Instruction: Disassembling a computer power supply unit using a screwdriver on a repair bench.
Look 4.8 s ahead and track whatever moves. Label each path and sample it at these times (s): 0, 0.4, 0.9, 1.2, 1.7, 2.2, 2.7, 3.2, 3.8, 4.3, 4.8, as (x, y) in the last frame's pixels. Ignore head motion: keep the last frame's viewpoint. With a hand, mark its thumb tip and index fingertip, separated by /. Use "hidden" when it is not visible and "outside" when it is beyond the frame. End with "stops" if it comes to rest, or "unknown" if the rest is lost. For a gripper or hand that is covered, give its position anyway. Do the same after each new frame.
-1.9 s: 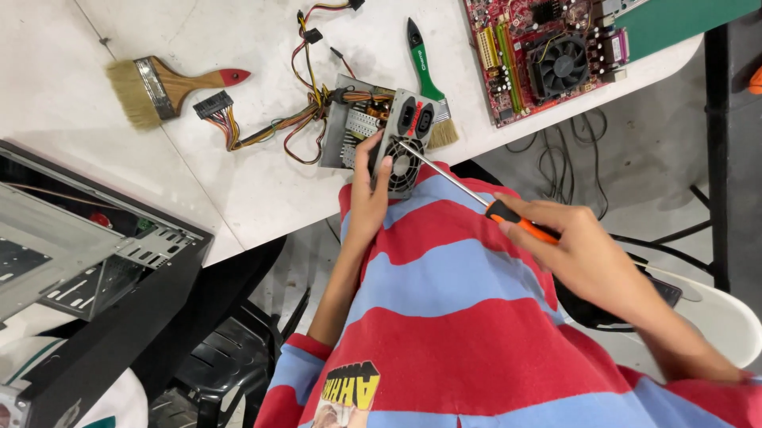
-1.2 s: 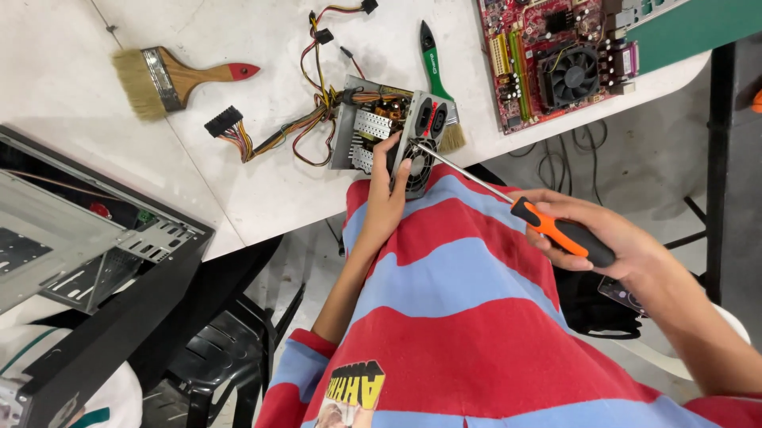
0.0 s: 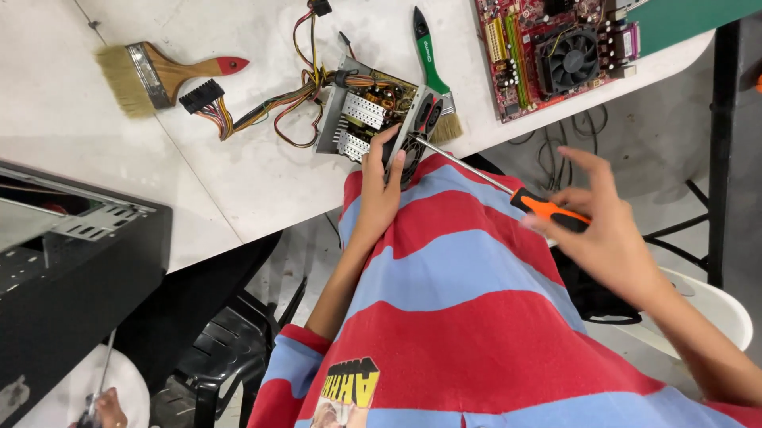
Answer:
orange and black long screwdriver: (520, 199) (524, 185) (519, 198) (510, 203) (509, 214) (517, 207) (512, 205) (512, 209) (517, 209) (522, 199) (532, 186)
right hand: (526, 223)/(561, 154) (550, 217)/(570, 183) (547, 232)/(572, 169) (524, 241)/(541, 216) (525, 242)/(547, 207) (526, 223)/(538, 195) (541, 215)/(535, 183) (546, 217)/(514, 206) (553, 211)/(518, 216) (571, 196)/(542, 182) (585, 180)/(567, 161)

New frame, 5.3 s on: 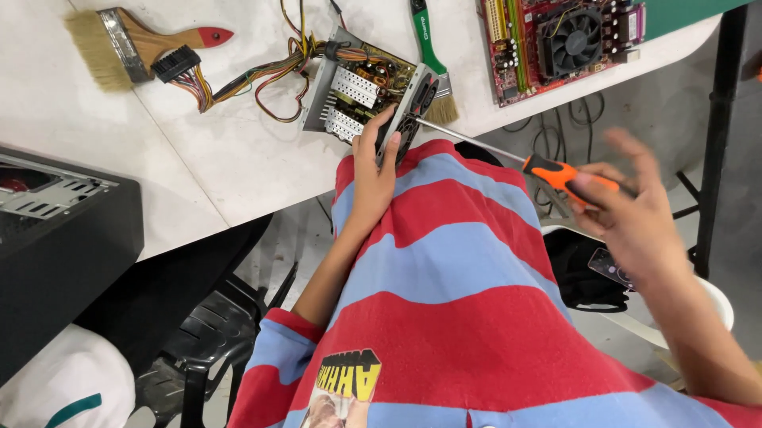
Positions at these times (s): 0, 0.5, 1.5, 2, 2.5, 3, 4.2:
orange and black long screwdriver: (532, 165) (522, 181) (517, 185) (531, 192) (534, 188) (537, 199) (582, 199)
open grey power supply unit with cables: (369, 99) (370, 98) (368, 96) (372, 96) (368, 87) (382, 80) (392, 78)
left hand: (394, 135)/(394, 109) (392, 135)/(393, 110) (394, 134)/(395, 108) (400, 140)/(401, 116) (399, 133)/(389, 102) (468, 55)/(468, 42) (446, 92)/(427, 84)
right hand: (583, 181)/(608, 137) (546, 222)/(587, 162) (548, 206)/(538, 205) (565, 211)/(540, 192) (565, 211)/(540, 196) (567, 224)/(539, 204) (596, 230)/(576, 211)

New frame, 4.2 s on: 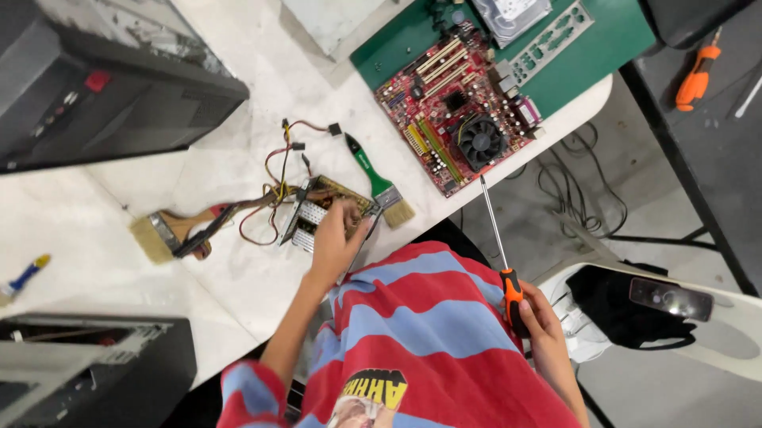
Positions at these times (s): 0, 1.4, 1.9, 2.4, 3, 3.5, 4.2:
orange and black long screwdriver: (507, 273) (413, 287) (422, 284) (428, 269) (423, 280) (431, 275) (429, 271)
open grey power supply unit with cables: (330, 218) (282, 250) (283, 257) (288, 252) (288, 253) (291, 252) (294, 250)
left hand: (368, 220)/(356, 214) (281, 260)/(279, 246) (289, 267)/(284, 251) (298, 260)/(288, 244) (298, 259)/(291, 243) (306, 259)/(297, 244) (312, 258)/(302, 244)
right hand: (522, 300)/(508, 283) (423, 302)/(419, 283) (432, 296)/(427, 278) (451, 283)/(434, 266) (436, 306)/(445, 238) (445, 300)/(448, 238) (440, 289)/(460, 221)

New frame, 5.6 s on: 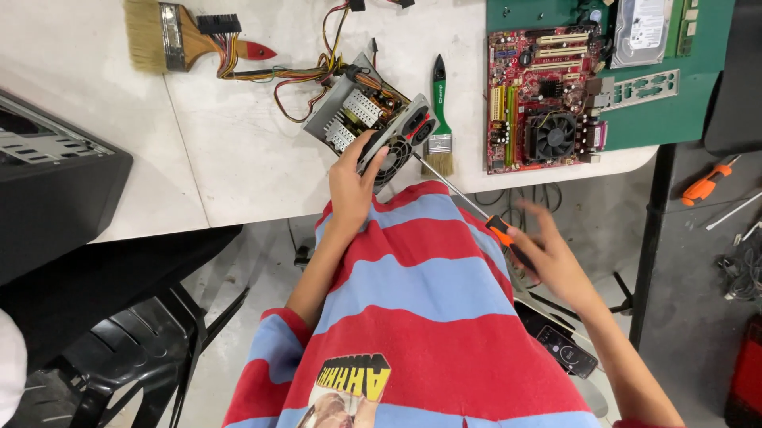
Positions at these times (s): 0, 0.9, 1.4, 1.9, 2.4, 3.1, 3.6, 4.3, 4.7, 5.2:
orange and black long screwdriver: (494, 224) (496, 223) (495, 225) (495, 226) (489, 232) (518, 236) (527, 253) (567, 263) (582, 284) (569, 242)
open grey power supply unit with cables: (370, 122) (372, 122) (374, 122) (375, 122) (375, 122) (383, 133) (390, 123) stops
left hand: (383, 149)/(374, 132) (386, 148)/(376, 131) (392, 152)/(381, 135) (394, 153)/(383, 136) (395, 153)/(386, 137) (410, 179)/(399, 159) (483, 165)/(496, 150) outside/(567, 2) (546, 3)/(549, 7) (582, 99)/(615, 76)
right hand: (512, 231)/(517, 208) (507, 255)/(532, 199) (503, 263)/(524, 209) (504, 263)/(512, 213) (498, 248)/(494, 238) (531, 257)/(523, 241) (537, 273)/(527, 258) (566, 289)/(558, 270) (573, 311)/(572, 289) (561, 267)/(561, 250)

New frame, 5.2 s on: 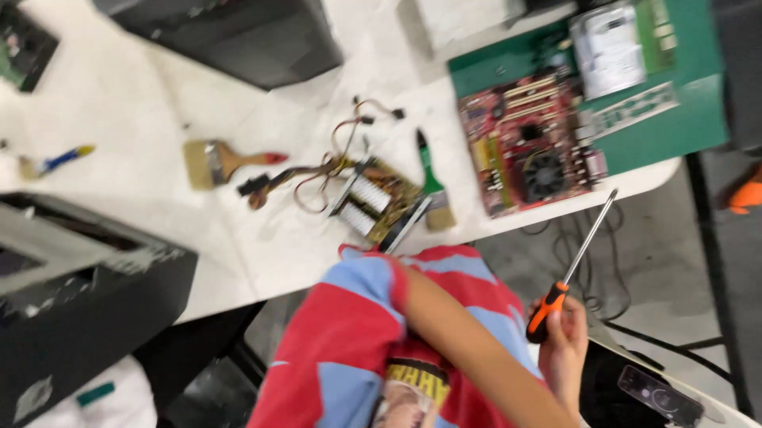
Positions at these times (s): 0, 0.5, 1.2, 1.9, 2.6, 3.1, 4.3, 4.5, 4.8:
orange and black long screwdriver: (561, 287) (511, 282) (493, 273) (461, 308) (452, 303) (444, 301) (452, 284) (452, 283) (437, 289)
open grey power supply unit with cables: (381, 206) (381, 206) (366, 215) (352, 201) (350, 200) (355, 201) stops
left hand: (511, 164)/(529, 143) (443, 250)/(445, 216) (391, 270)/(366, 240) (336, 227)/(344, 223) (330, 227)/(340, 220) (340, 229)/(347, 220) stops
right hand: (553, 314)/(556, 295) (509, 307)/(511, 293) (498, 294)/(497, 283) (469, 329)/(472, 305) (456, 318)/(458, 300) (458, 315)/(453, 297) (505, 303)/(495, 252) (496, 318)/(494, 270) (471, 329)/(473, 289)

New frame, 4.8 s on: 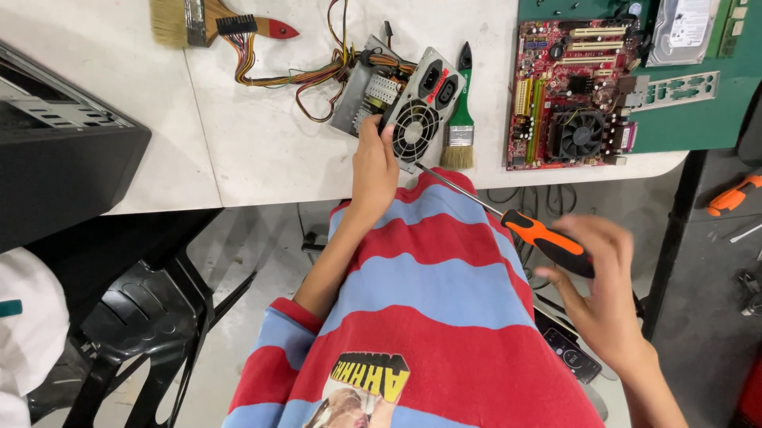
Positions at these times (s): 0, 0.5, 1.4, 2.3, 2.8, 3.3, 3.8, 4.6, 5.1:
orange and black long screwdriver: (510, 219) (507, 221) (507, 236) (514, 237) (523, 241) (493, 178) (422, 152) outside outside
left hand: (387, 129)/(385, 120) (389, 130)/(387, 123) (393, 131)/(390, 125) (396, 131)/(392, 124) (399, 134)/(393, 124) (384, 124)/(384, 117) (380, 115)/(380, 111) stops
right hand: (540, 268)/(566, 223) (554, 265)/(569, 242) (572, 248)/(550, 226) (533, 269)/(556, 229) (537, 274)/(570, 243) (454, 193)/(478, 191) (419, 161)/(428, 157) (599, 14)/(623, 2) (571, 0)/outside

